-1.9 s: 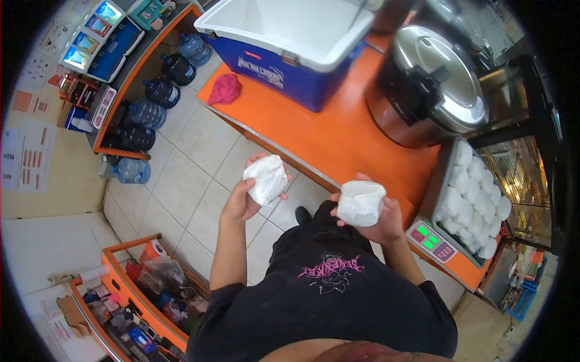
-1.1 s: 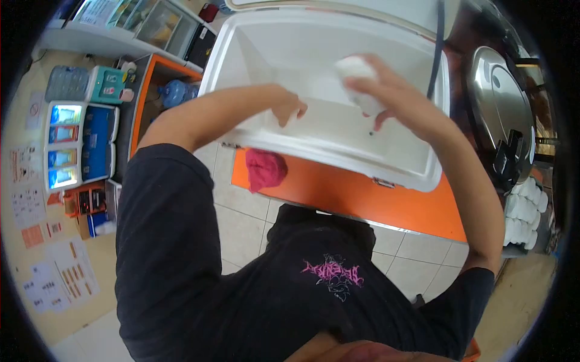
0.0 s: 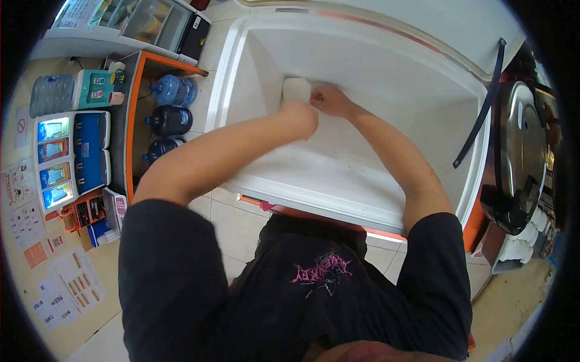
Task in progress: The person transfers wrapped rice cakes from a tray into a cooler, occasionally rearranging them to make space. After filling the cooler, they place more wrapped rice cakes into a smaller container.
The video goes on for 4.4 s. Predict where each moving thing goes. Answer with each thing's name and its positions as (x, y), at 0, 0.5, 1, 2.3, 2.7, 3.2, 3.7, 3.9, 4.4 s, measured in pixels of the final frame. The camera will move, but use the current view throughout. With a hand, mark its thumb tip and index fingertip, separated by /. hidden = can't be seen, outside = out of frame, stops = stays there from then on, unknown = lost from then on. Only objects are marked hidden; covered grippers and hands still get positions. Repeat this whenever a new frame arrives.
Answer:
white wrapped rice cake: hidden hidden hidden (529, 266) (529, 266) (530, 260) (534, 275) (533, 280) (530, 290)
white wrapped rice cake: hidden hidden hidden (535, 242) (535, 242) (535, 242) (535, 242) (535, 250) (537, 279)
left hand: (300, 135)/(300, 123) (218, 135)/(213, 116) (214, 136)/(212, 120) (472, 329)/(481, 327) (510, 293)/(516, 289) (531, 271)/(539, 267) (531, 246)/(537, 240) (531, 251)/(538, 243) (541, 275)/(543, 264)
right hand: (311, 101)/(313, 101) (288, 129)/(308, 116) (294, 117)/(321, 105) (420, 318)/(420, 314) (490, 302)/(493, 300) (525, 264)/(536, 257) (532, 278)/(537, 268) (534, 282)/(537, 271) (533, 291)/(534, 278)

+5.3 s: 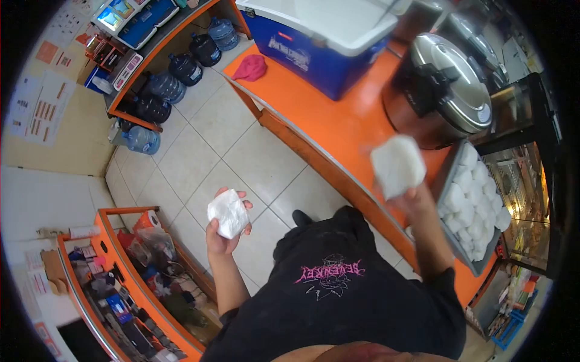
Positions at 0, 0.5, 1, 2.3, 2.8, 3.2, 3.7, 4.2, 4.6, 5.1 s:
white wrapped rice cake: (398, 167) (297, 10) (276, 40) stops
white wrapped rice cake: (228, 214) (196, 99) (213, 31) (297, 22) stops
left hand: (214, 220)/(228, 188) (183, 99)/(198, 89) (207, 26)/(218, 34) outside outside (264, 1)/outside (390, 197)/(408, 199) (465, 233)/(473, 233) (480, 244)/(488, 238) (480, 244)/(488, 246)
right hand: (413, 192)/(384, 139) (288, 10)/(299, 7) (275, 41)/(280, 37) (295, 14)/(304, 24) (300, 6)/(305, 18) (286, 64)/(290, 70) (348, 269)/(354, 274) (473, 271)/(481, 269) (501, 231)/(514, 214) (500, 228)/(510, 210)

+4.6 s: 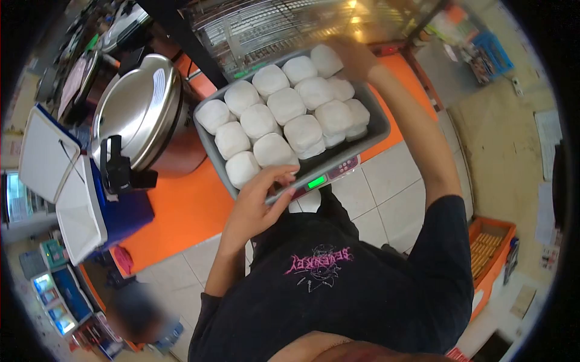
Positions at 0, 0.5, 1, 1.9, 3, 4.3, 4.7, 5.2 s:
white wrapped rice cake: (333, 117) (322, 122) (303, 141) (271, 263) (136, 336) (66, 231) (88, 241) (102, 239)
white wrapped rice cake: (326, 60) (327, 59) (366, 117) (298, 228) (131, 319) (61, 222) hidden hidden
white wrapped rice cake: (314, 92) (314, 92) (314, 92) (311, 90) (70, 262) (79, 223) (95, 222) (99, 221)
left hand: (291, 191)/(293, 167) (336, 125)/(349, 106) (296, 136)/(315, 103) (254, 279)/(251, 241) (128, 343)/(121, 329) (52, 227)/(59, 219) (84, 249)/(84, 238) (97, 247)/(101, 237)
right hand: (340, 71)/(324, 40) (337, 69)/(318, 43) (373, 129)/(350, 87) (320, 103)/(304, 75) (63, 269)/(68, 263) (68, 222)/(77, 221) (90, 223)/(96, 216) (94, 224)/(100, 213)

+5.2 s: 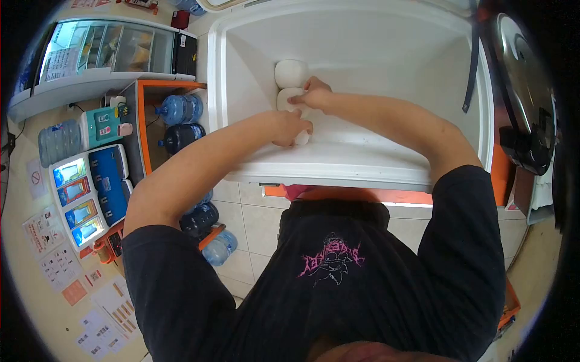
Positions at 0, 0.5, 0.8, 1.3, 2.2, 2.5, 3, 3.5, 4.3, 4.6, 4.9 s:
white wrapped rice cake: (302, 136) (293, 134) (298, 123) (295, 125) (290, 128) stops
left hand: (288, 147)/(307, 133) (279, 142)/(284, 133) (282, 147)/(284, 144) (297, 146)/(293, 142) (267, 198)/(280, 187) (278, 206)/(292, 199) (474, 293)/(480, 290) (533, 256)/(535, 251) unknown
right hand: (288, 102)/(307, 88) (290, 129)/(302, 128) (293, 137)/(307, 122) (367, 123)/(344, 93) (285, 83)/(293, 57) (299, 85)/(302, 63) (470, 276)/(472, 272) (526, 267)/(529, 262) (548, 209)/(555, 190) unknown

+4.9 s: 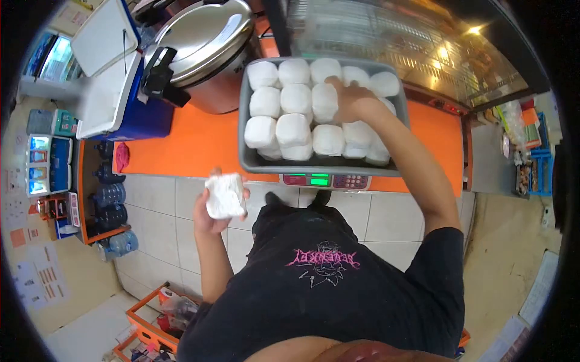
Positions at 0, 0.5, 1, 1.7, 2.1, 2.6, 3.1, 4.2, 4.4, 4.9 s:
white wrapped rice cake: (226, 195) (150, 224) (126, 212) (110, 170) (90, 171) (80, 159) (60, 135) (112, 98) stops
white wrapped rice cake: hidden hidden hidden (155, 133) (86, 110) (106, 126) (112, 126) stops
white wrapped rice cake: (325, 101) (316, 101) (332, 98) (178, 86) (89, 99) (110, 112) stops
white wrapped rice cake: (294, 71) (294, 71) (294, 71) hidden hidden hidden hidden hidden hidden (311, 63)
left hand: (200, 188)/(219, 167) (149, 219)/(162, 208) (126, 208)/(135, 198) (114, 166)/(125, 160) (93, 172)/(101, 167) (80, 161)/(88, 157) (60, 145)/(65, 135) (81, 112)/(84, 102) (87, 148)/(95, 139) (148, 154)/(158, 147)
right hand: (338, 120)/(337, 81) (304, 129)/(314, 83) (312, 116)/(325, 83) (165, 96)/(190, 74) (83, 111)/(88, 96) (103, 120)/(116, 106) (103, 125)/(118, 107) (190, 130)/(201, 122) (324, 99)/(329, 74) (319, 83)/(323, 51)

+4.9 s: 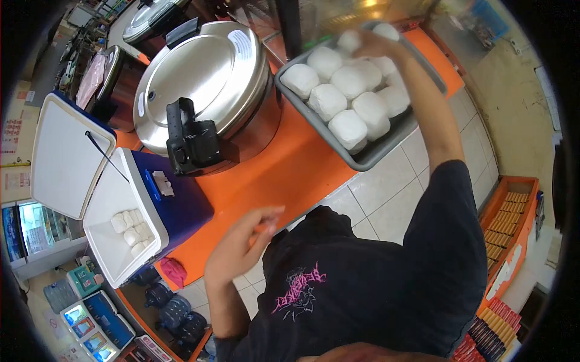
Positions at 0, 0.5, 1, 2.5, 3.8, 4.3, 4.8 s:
white wrapped rice cake: (352, 42) (400, 106) (396, 131) (415, 110) (134, 245) (140, 246) hidden
white wrapped rice cake: (352, 80) (355, 80) (355, 84) (201, 247) (111, 230) stops
white wrapped rice cake: (370, 108) (370, 108) (366, 110) (389, 90) (114, 259) (114, 243) (113, 248)
left hand: (273, 230)/(277, 212) (342, 74)/(367, 56) (345, 95)/(366, 76) (170, 254)/(191, 216) (125, 238)/(118, 230) (126, 248)/(130, 246) (133, 258)/(133, 256)
right hand: (357, 58)/(337, 30) (402, 116)/(390, 93) (390, 136)/(354, 103) (415, 98)/(386, 78) (117, 255)/(119, 253) (124, 254)/(129, 254) (113, 244)/(105, 235)

